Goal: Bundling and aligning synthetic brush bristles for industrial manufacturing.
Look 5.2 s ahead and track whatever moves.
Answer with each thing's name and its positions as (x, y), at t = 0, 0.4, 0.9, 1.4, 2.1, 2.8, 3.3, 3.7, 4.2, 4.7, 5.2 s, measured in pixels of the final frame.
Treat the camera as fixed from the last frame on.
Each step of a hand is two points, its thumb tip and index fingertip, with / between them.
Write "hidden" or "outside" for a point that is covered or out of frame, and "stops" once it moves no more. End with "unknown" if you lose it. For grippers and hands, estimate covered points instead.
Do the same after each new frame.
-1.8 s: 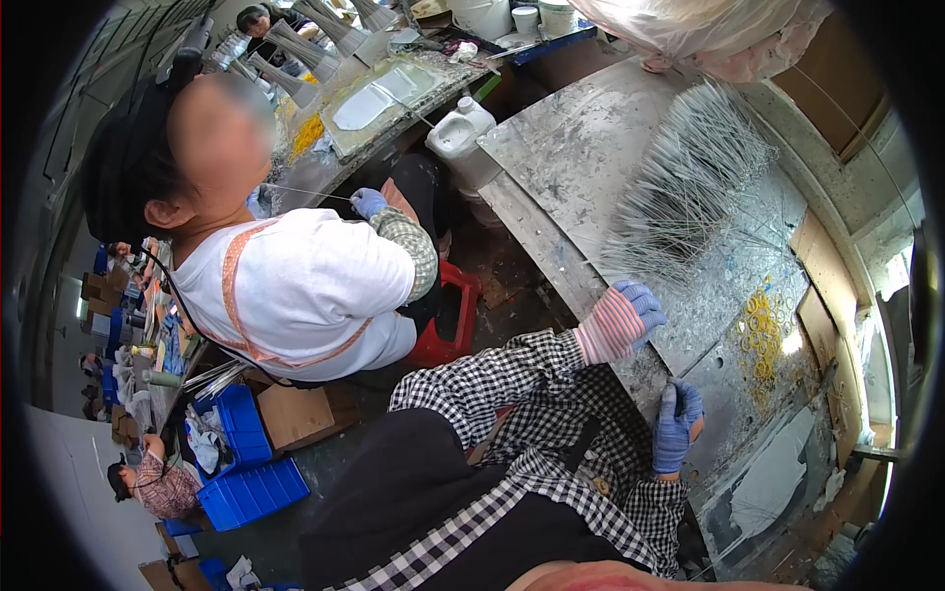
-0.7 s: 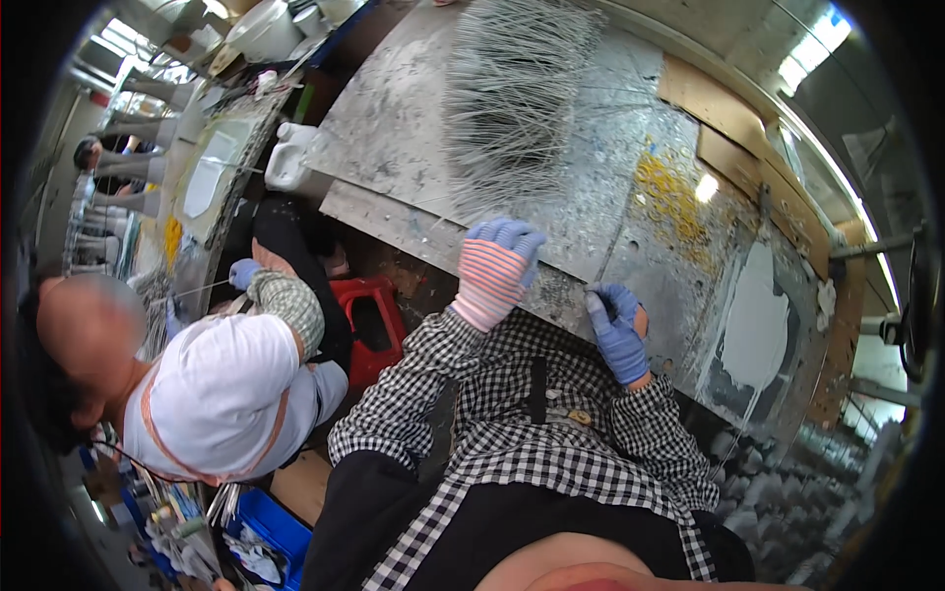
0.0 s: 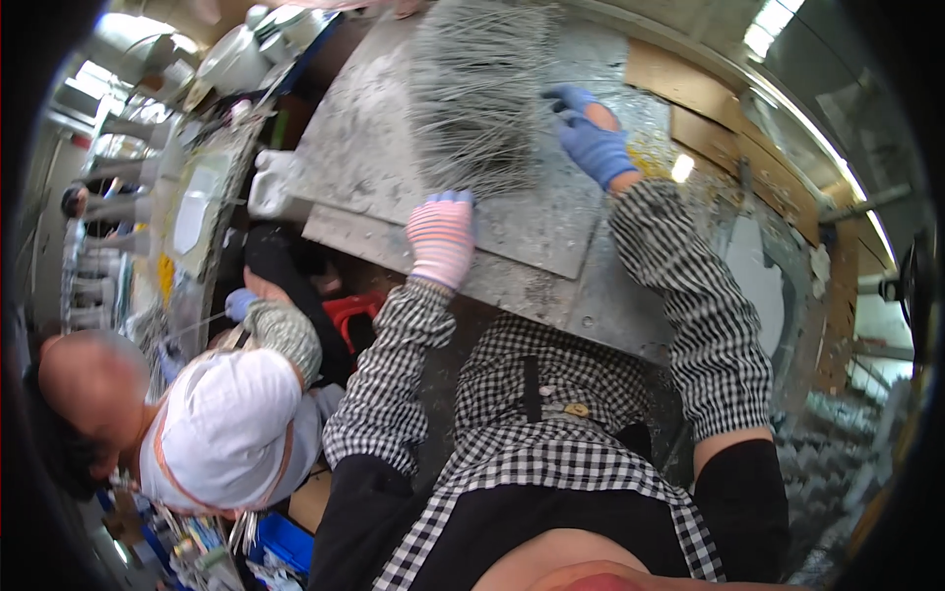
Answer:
bundle of grey bristles: hidden hidden hidden hidden hidden hidden (499, 193) (495, 203) (502, 222) (498, 237) (506, 231)
left hand: (480, 210)/(471, 205) (524, 183)/(509, 173) (546, 191)/(551, 178) (480, 185)/(488, 139) (499, 151)/(498, 135) (522, 144)/(509, 125) (501, 177)/(500, 163) (494, 194)/(503, 169) (487, 215)/(493, 196) (482, 226)/(490, 207) (492, 217)/(498, 205)
right hand: (558, 116)/(551, 101) (556, 97)/(541, 79) (556, 109)/(548, 94) (559, 86)/(551, 72) (497, 107)/(485, 77) (536, 70)/(511, 44) (496, 115)/(491, 111) (518, 146)/(497, 150) (503, 179)/(497, 173) (522, 157)/(509, 152) (501, 170)/(495, 156)

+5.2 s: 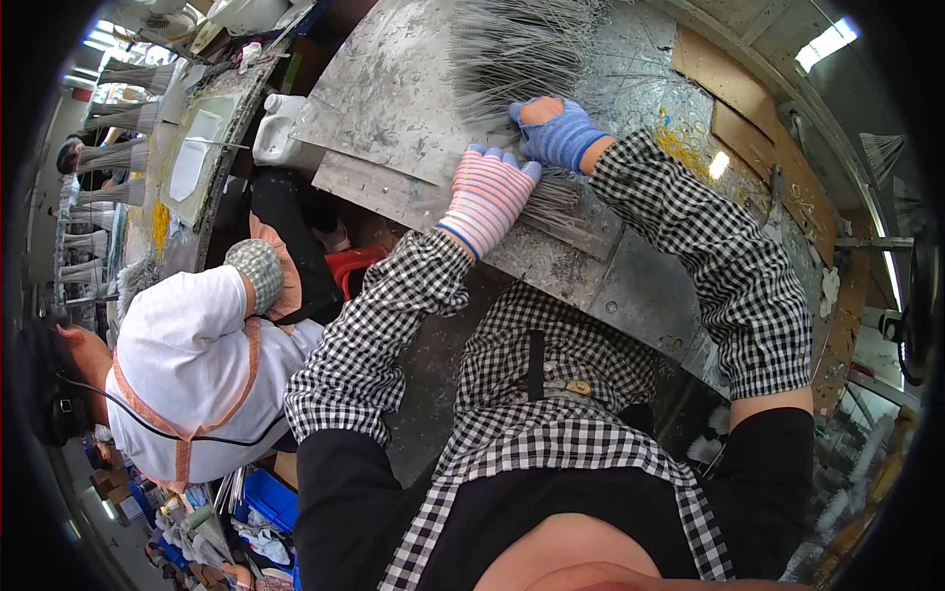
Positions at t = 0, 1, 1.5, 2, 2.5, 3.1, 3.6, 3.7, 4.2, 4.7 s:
bundle of grey bristles: (529, 199) (504, 216) (424, 220) (536, 340) (541, 356) (538, 393) (535, 390) (528, 334) (570, 239) (523, 203)
left hand: (515, 183)/(522, 171) (486, 214)/(488, 199) (439, 253)/(435, 223) (561, 364)/(571, 311) (564, 368)/(576, 348) (549, 386)/(571, 329) (546, 351)/(563, 313) (541, 329)/(553, 292) (603, 236)/(595, 190) (524, 163)/(520, 142)
right hand: (527, 135)/(523, 119) (529, 161)/(521, 151) (567, 153)/(549, 143) (510, 310)/(522, 233) (517, 315)/(506, 249) (513, 339)/(498, 325) (511, 339)/(497, 310) (541, 311)/(537, 258) (604, 306)/(621, 282) (660, 360)/(661, 353)

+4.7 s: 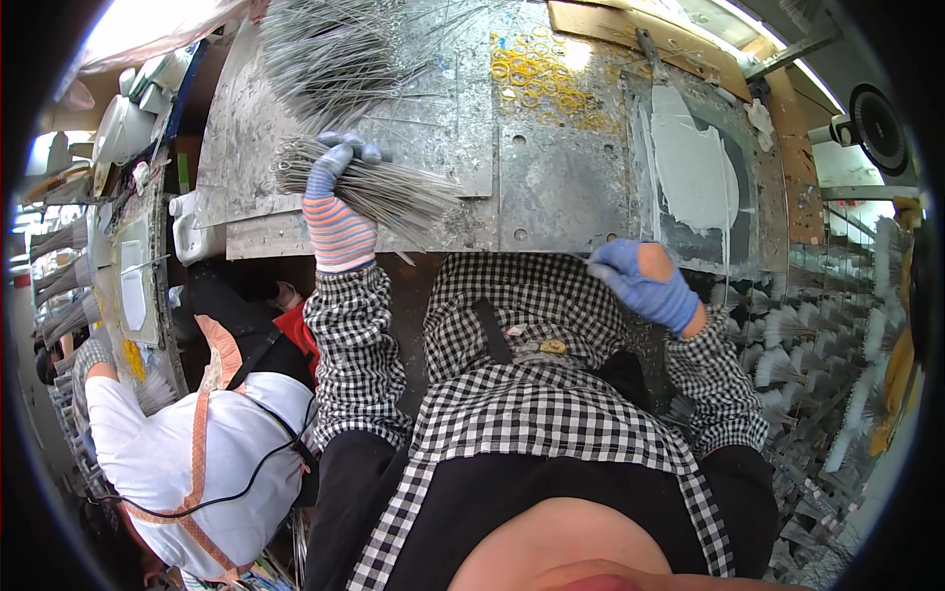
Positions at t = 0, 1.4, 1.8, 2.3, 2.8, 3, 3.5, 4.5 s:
bundle of grey bristles: (369, 183) (541, 163) (561, 195) (576, 248) (538, 249) (544, 244) (582, 231) (633, 211)
left hand: (350, 149)/(342, 134) (581, 185)/(551, 137) (534, 229)/(551, 175) (535, 259)/(545, 214) (532, 301)/(531, 287) (546, 295)/(539, 274) (496, 298)/(494, 286) (511, 314)/(513, 304)
right hand: (597, 265)/(596, 258) (526, 217)/(539, 147) (541, 208)/(533, 185) (551, 266)/(540, 227) (547, 304)/(539, 292) (545, 294)/(539, 279) (592, 299)/(590, 264) (607, 281)/(609, 255)

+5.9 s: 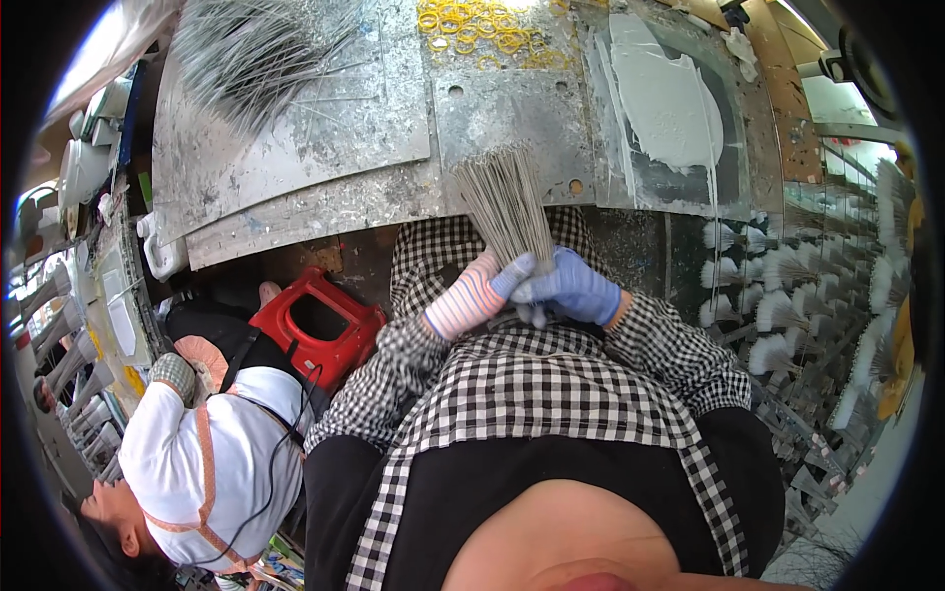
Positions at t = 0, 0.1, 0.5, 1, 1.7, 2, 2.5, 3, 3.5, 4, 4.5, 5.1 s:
bundle of grey bristles: (508, 210) (512, 214) (490, 264) (527, 144) (517, 132) (514, 128) (508, 122) (551, 170) (624, 192) (540, 198) (544, 175) (541, 188)
left hand: (535, 270)/(538, 258) (540, 289)/(545, 258) (506, 287)/(518, 196) (568, 174)/(561, 100) (483, 111)/(467, 58) (484, 154)/(474, 111) (540, 127)/(523, 95) (592, 277)/(561, 129) (432, 254)/(377, 196) (444, 244)/(433, 222) (561, 223)/(554, 214) (563, 264)/(560, 236)
right hand: (514, 293)/(506, 283) (515, 306)/(508, 281) (509, 327)/(497, 300) (580, 143)/(573, 82) (378, 287)/(273, 196) (386, 304)/(242, 165) (481, 187)/(484, 101) (502, 240)/(492, 179) (557, 258)/(558, 239) (531, 255)/(541, 261) (539, 236)/(528, 228) (500, 225)/(488, 219)

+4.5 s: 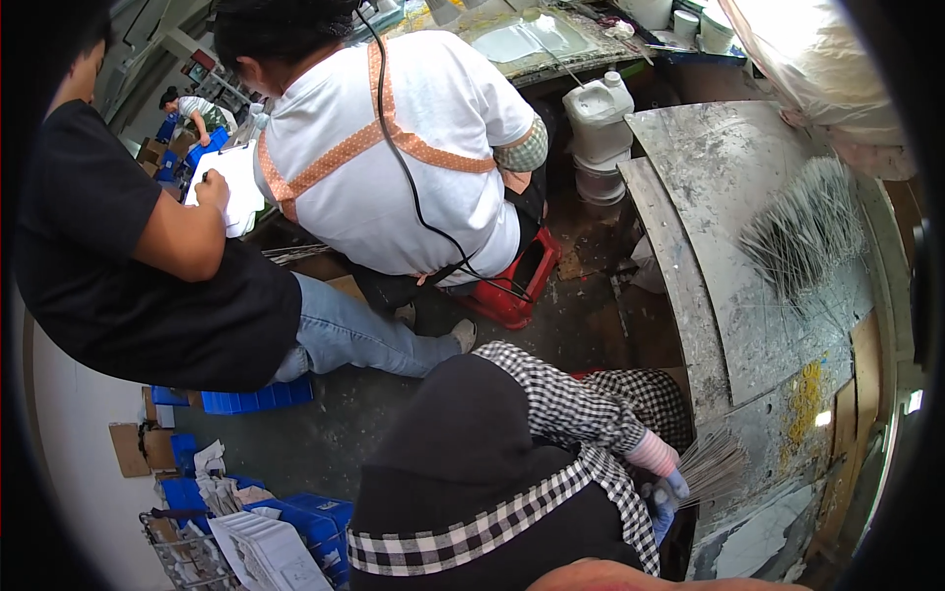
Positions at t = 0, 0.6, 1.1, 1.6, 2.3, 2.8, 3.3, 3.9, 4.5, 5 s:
bundle of grey bristles: (706, 473) (702, 475) (715, 467) (717, 467) (719, 470) (743, 530) (744, 453) (724, 492) (752, 467) (765, 497)
left hand: (679, 495)/(677, 486) (674, 513)/(680, 501) (688, 501)/(702, 488) (688, 503)/(712, 485) (731, 509)/(758, 491) (723, 563)/(756, 542) (744, 486)/(761, 464) (728, 536)/(772, 511) (759, 493)/(772, 486) (738, 532)/(808, 487)
right hand: (657, 478)/(658, 466) (656, 443)/(657, 431) (654, 402)/(654, 388) (654, 369)/(652, 352) (655, 354)/(653, 332) (685, 343)/(686, 318) (710, 438)/(746, 439) (657, 485)/(692, 453) (730, 448)/(766, 448) (682, 489)/(718, 473)

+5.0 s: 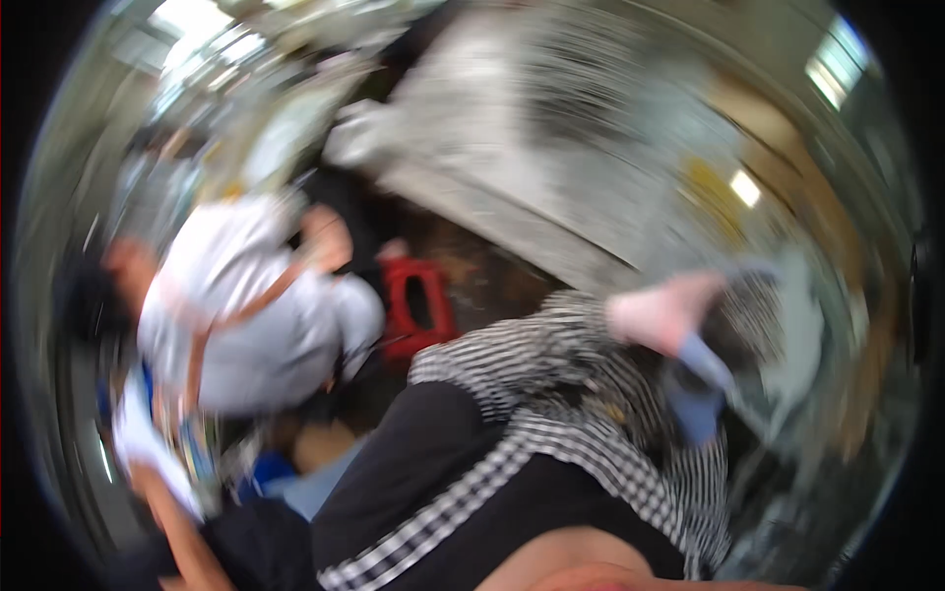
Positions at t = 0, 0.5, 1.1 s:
bundle of grey bristles: (741, 322) (756, 348) (672, 267)
left hand: (720, 394)/(775, 280) (758, 399)/(779, 355) (710, 300)/(718, 269)
right hand: (662, 375)/(684, 334) (702, 399)/(695, 362) (651, 279)/(678, 261)

